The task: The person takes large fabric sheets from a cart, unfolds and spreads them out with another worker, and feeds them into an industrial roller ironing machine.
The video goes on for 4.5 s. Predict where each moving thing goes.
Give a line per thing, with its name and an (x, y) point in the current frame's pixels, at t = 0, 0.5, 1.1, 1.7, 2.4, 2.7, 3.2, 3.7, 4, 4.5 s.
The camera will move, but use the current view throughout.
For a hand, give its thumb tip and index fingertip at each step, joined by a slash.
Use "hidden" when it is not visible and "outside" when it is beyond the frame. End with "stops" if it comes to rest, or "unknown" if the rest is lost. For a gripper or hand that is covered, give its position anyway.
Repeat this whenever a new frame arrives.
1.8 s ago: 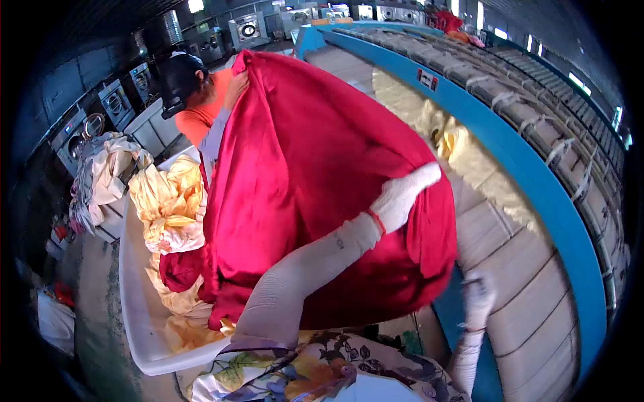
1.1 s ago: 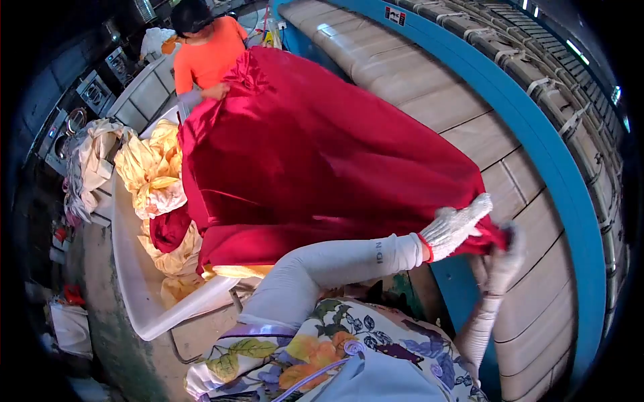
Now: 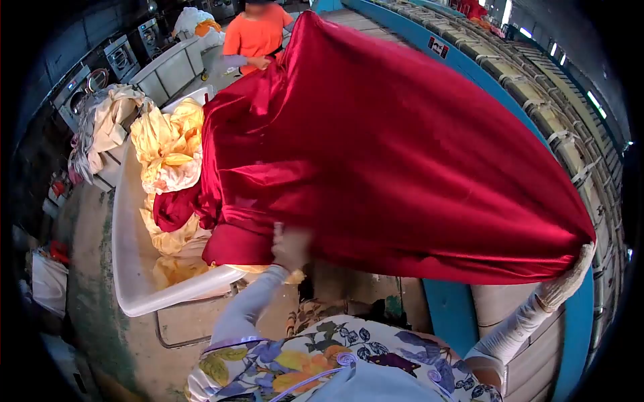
red satin sheet: (372, 166) (348, 164) (319, 190) (369, 161) (406, 159) (432, 175) (375, 192) (370, 186) (469, 120) (469, 120)
pale yellow sheet: (247, 269) (247, 269) (247, 269) (247, 269) (247, 269) (247, 269) (247, 269) (247, 269) (251, 252) (216, 204)
left hand: (310, 256)/(308, 238) (418, 283)/(417, 267) (417, 295)/(414, 263) (398, 293)/(400, 265) (466, 284)/(470, 269) (500, 318)/(510, 294) (427, 307)/(440, 294) (216, 233)/(206, 234) (240, 240)/(248, 243) (228, 200)/(231, 191)
right hand: (574, 255)/(588, 242) (568, 207)/(566, 188) (426, 227)/(428, 212) (535, 194)/(520, 173) (509, 297)/(504, 290) (437, 315)/(452, 305) (444, 298)/(447, 287) (449, 306)/(452, 302) (475, 310)/(474, 311) (399, 266)/(406, 240)

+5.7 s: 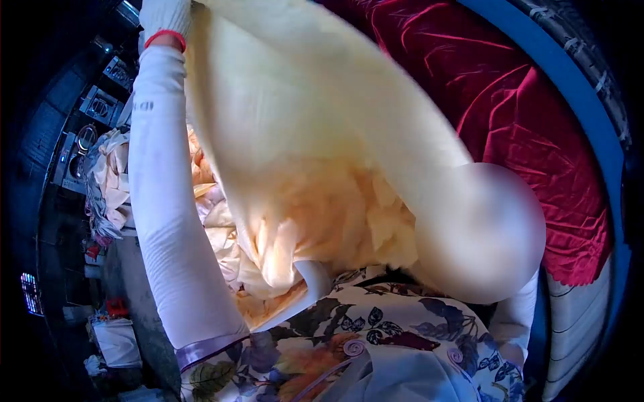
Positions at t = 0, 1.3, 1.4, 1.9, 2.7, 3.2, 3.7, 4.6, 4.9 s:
pale yellow sheet: (312, 151) (359, 200) (362, 204) (415, 209) (373, 265) (380, 251) (475, 201) (436, 198) (404, 195)
yellow sheet: hidden hidden hidden hidden (290, 281) (290, 281) (290, 281) (290, 281) (274, 274)
left hand: outside (373, 245)/(378, 223) (369, 257)/(375, 233) (383, 277)/(373, 254) (397, 275)/(393, 266) (290, 266)/(279, 246) (505, 176)/(503, 165) (367, 246)/(359, 236) (293, 273)/(263, 263)
right hand: (503, 243)/(492, 216) (528, 266)/(527, 254) (533, 270)/(534, 257) (576, 286)/(586, 274) (419, 303)/(424, 279) (438, 301)/(437, 292) (439, 317)/(438, 310) (547, 258)/(550, 254) (520, 231)/(531, 218)

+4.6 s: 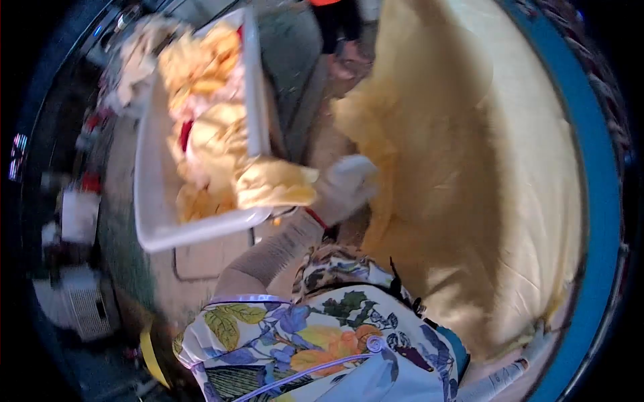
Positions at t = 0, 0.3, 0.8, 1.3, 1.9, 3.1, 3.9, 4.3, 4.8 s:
pale yellow sheet: (478, 181) (450, 151) (335, 21) (335, 21) (335, 21) (335, 21) hidden hidden hidden
yellow sheet: (267, 181) (240, 177) (219, 169) (215, 143) (263, 113) outside (366, 116) (467, 180) (435, 192)
left hand: (374, 193)/(371, 175) (268, 189)/(237, 163) (318, 181)/(323, 178) (249, 178)/(238, 146) (224, 89)/(225, 82) unknown
right hand: (542, 322)/(545, 319) (544, 274)/(560, 267) (400, 226)/(424, 194) (381, 138)/(385, 125) (597, 251)/(600, 242) (487, 229)/(497, 221) (440, 284)/(461, 262) (508, 280)/(520, 275) (530, 252)/(528, 244)

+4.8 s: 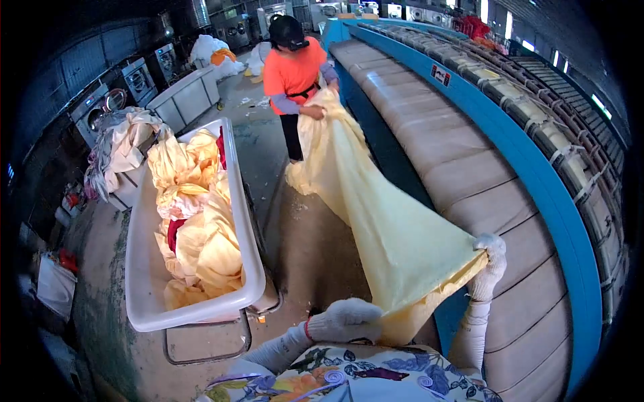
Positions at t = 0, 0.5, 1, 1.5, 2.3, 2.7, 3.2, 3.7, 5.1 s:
yellow sheet: (382, 216) (365, 241) (354, 231) (385, 213) (415, 202) (446, 209) (452, 202) (435, 207) (360, 119)
yellow sheet: (213, 246) (213, 246) (213, 246) (213, 246) (213, 246) (213, 246) (213, 246) (213, 246) (205, 206)
left hand: (374, 337)/(382, 322) (375, 353)/(385, 341) (378, 348)/(381, 337) (387, 339)/(392, 326) (408, 329)/(411, 324) (426, 337)/(441, 328) (483, 330)/(499, 311) (304, 263)/(305, 256) (213, 219)/(211, 215)
right hand: (483, 249)/(479, 246) (469, 288)/(469, 283) (471, 283)/(473, 269) (537, 249)/(540, 232) (520, 271)/(519, 276) (530, 304)/(528, 298) (440, 333)/(457, 323) (461, 328)/(463, 329) (297, 226)/(301, 210)

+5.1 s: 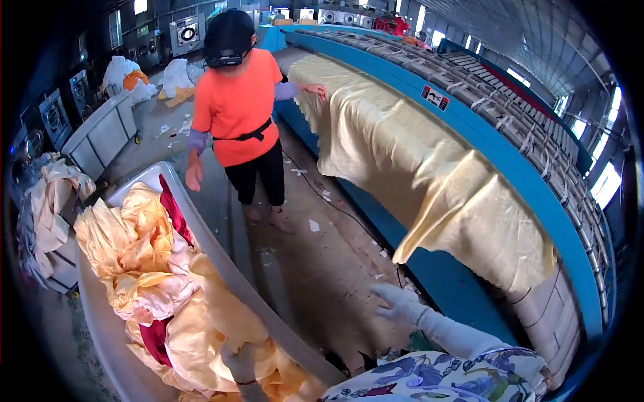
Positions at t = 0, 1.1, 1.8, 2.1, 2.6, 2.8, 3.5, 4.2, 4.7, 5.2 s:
yellow sheet: (221, 327) (448, 200) (451, 216) (442, 241) (500, 282) (519, 289) (444, 316) (452, 256) (444, 241) (486, 246)
left hand: (247, 343)/(239, 337) outside (402, 122)/(393, 103) (434, 305)/(439, 293) (417, 355)/(409, 352) (497, 343)/(485, 327) (407, 355)/(402, 348) (433, 358)/(429, 345) (460, 341)/(464, 330) (535, 310)/(530, 309)
right hand: (379, 312)/(374, 291) (475, 345)/(460, 341) (495, 281)/(495, 271) (521, 259)/(521, 256) (568, 264)/(563, 263) (545, 310)/(538, 307) (517, 341)/(517, 338) (547, 242)/(546, 244) (528, 247)/(523, 241) (507, 347)/(515, 330)

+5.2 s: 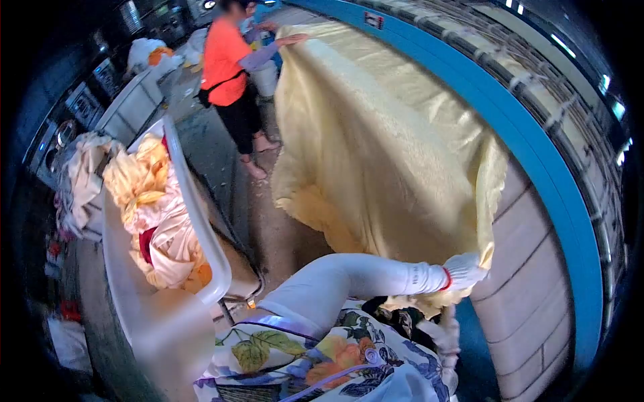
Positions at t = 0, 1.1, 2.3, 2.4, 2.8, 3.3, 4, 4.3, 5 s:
yellow sheet: (387, 156) (340, 132) (368, 87) (368, 87) (368, 87) hidden hidden hidden hidden
golden yellow cloth: (138, 181) (138, 181) (148, 211) (155, 217) (157, 231) (187, 319) outside outside hidden
left hand: (481, 279)/(476, 274) (215, 254)/(200, 252) (162, 232)/(163, 233) (177, 244)/(178, 245) (186, 266)/(188, 264) (209, 336)/(195, 349) unknown
right hand: (427, 319)/(447, 298) (445, 190)/(452, 172) (177, 240)/(173, 235) (175, 238)/(168, 231) (182, 246)/(166, 236) (186, 322)/(182, 323) outside (211, 389)/(208, 387) (295, 282)/(295, 277)

